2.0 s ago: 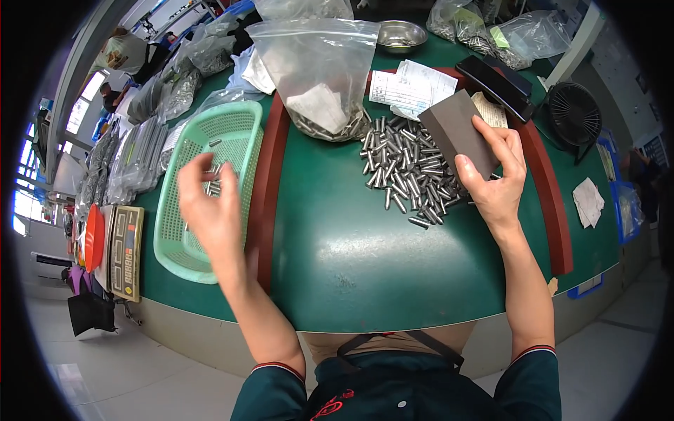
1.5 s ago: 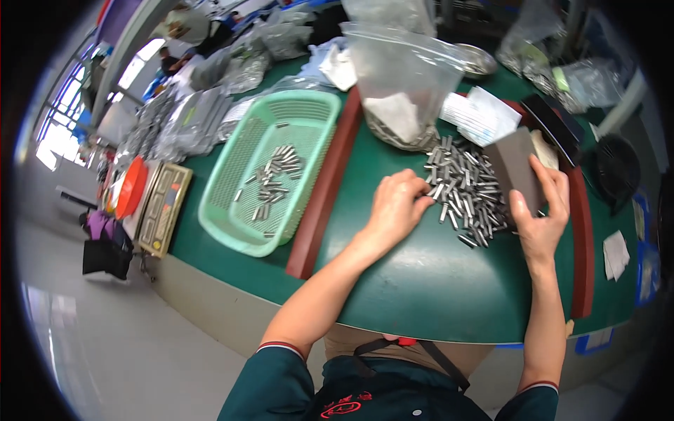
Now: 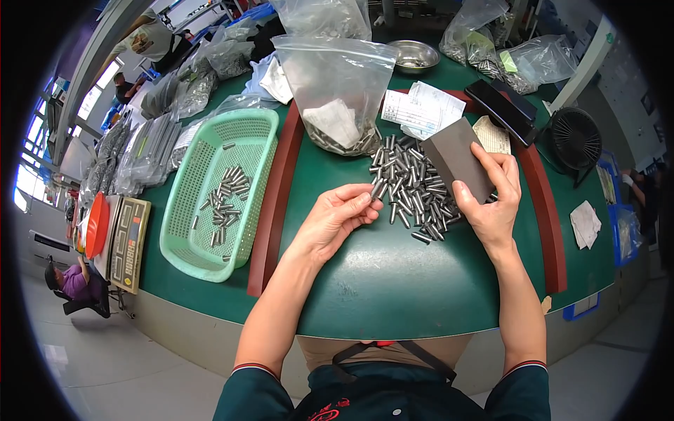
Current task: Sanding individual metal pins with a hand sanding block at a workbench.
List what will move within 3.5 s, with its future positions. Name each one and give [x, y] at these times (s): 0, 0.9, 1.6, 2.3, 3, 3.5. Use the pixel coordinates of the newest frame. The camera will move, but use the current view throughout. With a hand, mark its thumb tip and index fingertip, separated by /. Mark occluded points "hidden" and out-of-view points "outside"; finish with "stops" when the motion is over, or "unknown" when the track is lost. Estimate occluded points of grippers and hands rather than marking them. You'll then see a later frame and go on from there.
dark gray sanding block: [459, 161] [413, 211] [417, 210] [416, 216] [466, 161] [465, 162]
small steel pin: [377, 188] [375, 197] [378, 208] [378, 207] [383, 203] [378, 202]
left hand: [363, 194]/[373, 190] [369, 198]/[376, 200] [370, 203]/[375, 208] [373, 203]/[378, 206] [371, 204]/[382, 194] [366, 200]/[378, 188]
right hand: [453, 188]/[469, 148] [424, 249]/[414, 198] [423, 253]/[412, 203] [426, 253]/[415, 201] [461, 186]/[475, 146] [461, 188]/[473, 147]

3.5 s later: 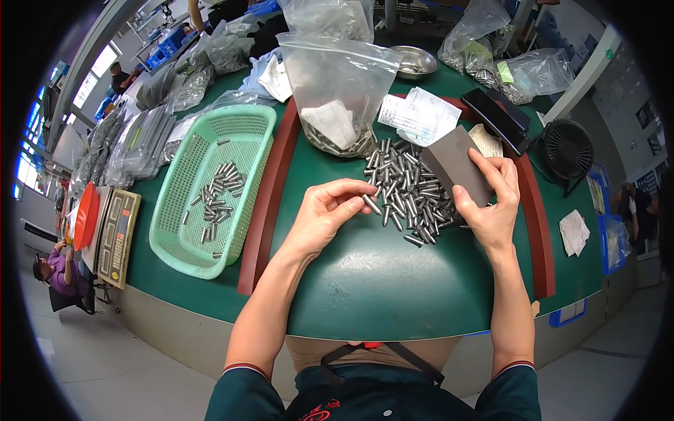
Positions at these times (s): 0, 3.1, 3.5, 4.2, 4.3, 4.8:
dark gray sanding block: [459, 168] hidden [455, 170] [452, 172] [452, 172] [431, 180]
small steel pin: [372, 204] [365, 203] [371, 201] [376, 198] [376, 198] [385, 210]
left hand: [361, 202]/[372, 190] [362, 197]/[370, 185] [371, 210]/[372, 196] [367, 204]/[372, 188] [366, 203]/[371, 187] [375, 216]/[382, 203]

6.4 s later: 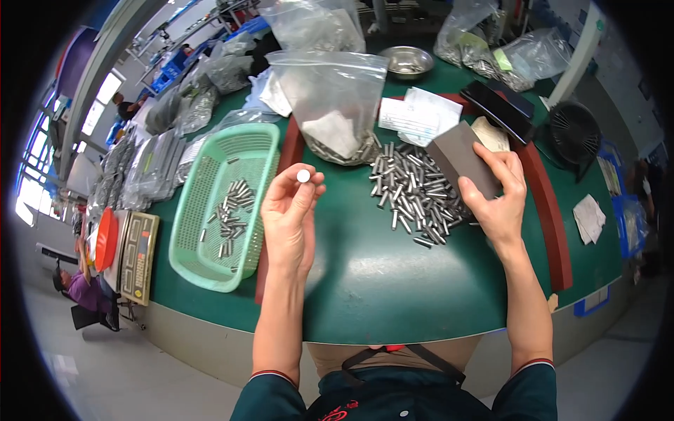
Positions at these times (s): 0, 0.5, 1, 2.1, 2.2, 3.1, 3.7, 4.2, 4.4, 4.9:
dark gray sanding block: [463, 163] [463, 163] [453, 169] [410, 218] [412, 218] [407, 215] [403, 231] [387, 250] stops
small steel pin: [303, 176] [275, 180] hidden hidden hidden [350, 197] [352, 183] stops
left hand: [306, 183]/[301, 171] [265, 183]/[274, 170] [354, 195]/[352, 189] [349, 216]/[354, 201] [352, 216]/[357, 202] [345, 203]/[339, 195] [341, 193]/[341, 186] [329, 192]/[330, 187] [334, 191]/[334, 187] [335, 192]/[334, 188]
right hand: [458, 184]/[473, 149] [458, 184]/[470, 149] [447, 192]/[463, 155] [389, 250]/[399, 195] [392, 251]/[402, 196] [398, 250]/[404, 196] [404, 263]/[396, 217] [455, 180]/[464, 161] [408, 233]/[408, 215] [383, 271]/[409, 268]

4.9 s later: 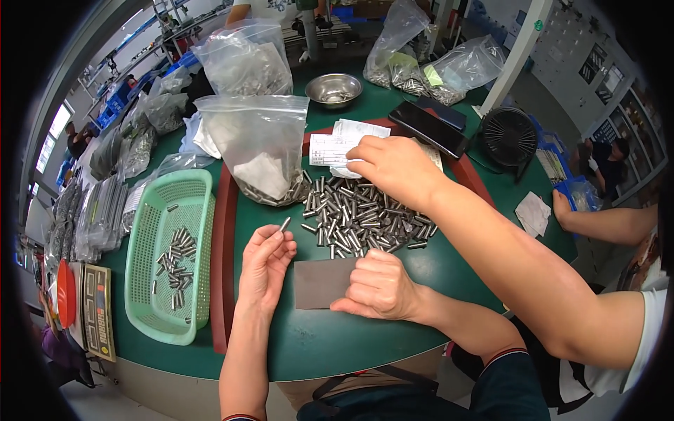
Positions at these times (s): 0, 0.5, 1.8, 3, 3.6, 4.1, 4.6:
dark gray sanding block: [330, 284] [330, 284] [327, 286] [326, 284] [326, 284] [352, 234] [347, 241]
small steel pin: [284, 225] [287, 223] [299, 225] [300, 231] [280, 218] [296, 227] [310, 244]
left hand: [273, 233]/[272, 229] [277, 232]/[275, 227] [290, 236]/[290, 229] [288, 241]/[291, 231] [265, 228]/[273, 223] [278, 229]/[286, 226] [300, 240]/[306, 234]
right hand: [330, 303]/[354, 297] [334, 292]/[362, 289] [338, 280]/[337, 253] [336, 290]/[333, 255] [338, 315]/[316, 266] [360, 270]/[353, 220] [358, 277]/[343, 235]

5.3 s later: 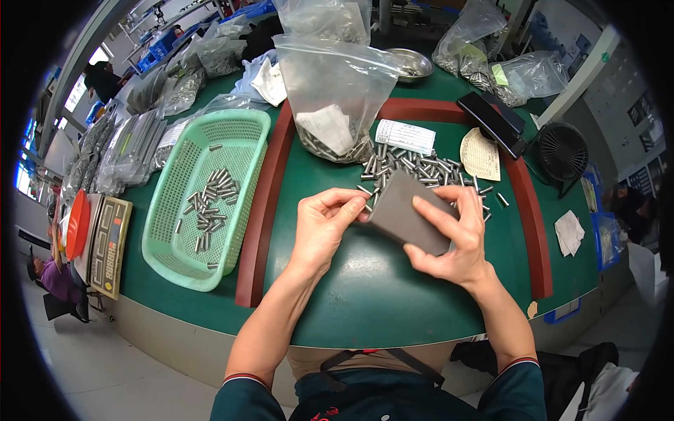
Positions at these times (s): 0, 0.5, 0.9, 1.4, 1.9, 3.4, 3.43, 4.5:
dark gray sanding block: [413, 214] [441, 188] [403, 228] [402, 221] [415, 209] [438, 189] stops
left hand: [360, 199]/[365, 196] [361, 200]/[366, 197] [359, 199]/[364, 196] [362, 201]/[366, 199] [363, 203]/[369, 201] [361, 204]/[365, 182] stops
right hand: [405, 255]/[406, 210] [428, 221]/[443, 178] [406, 256]/[408, 210] [404, 253]/[407, 207] [406, 253]/[410, 206] [429, 216]/[444, 178] stops

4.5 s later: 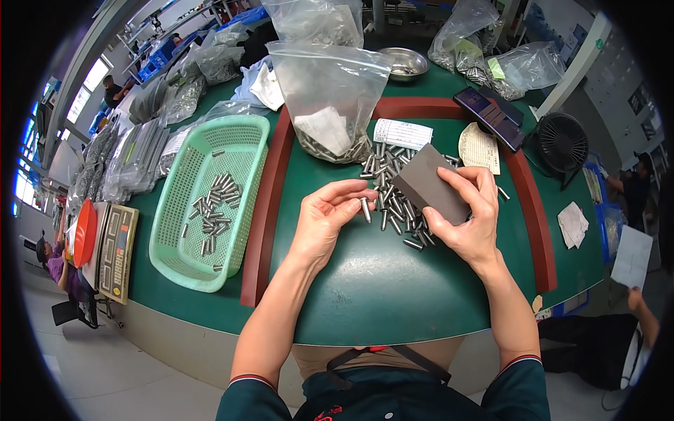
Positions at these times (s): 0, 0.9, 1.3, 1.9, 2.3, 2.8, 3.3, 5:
small steel pin: [366, 209] [355, 198] [354, 196] [362, 194] [365, 200] [362, 197] [363, 197] [347, 202]
left hand: [358, 202]/[362, 182] [346, 199]/[359, 195] [346, 198]/[358, 196] [353, 195]/[366, 193] [358, 199]/[368, 193] [355, 196]/[369, 194] [358, 196]/[371, 193] [340, 185]/[338, 210]

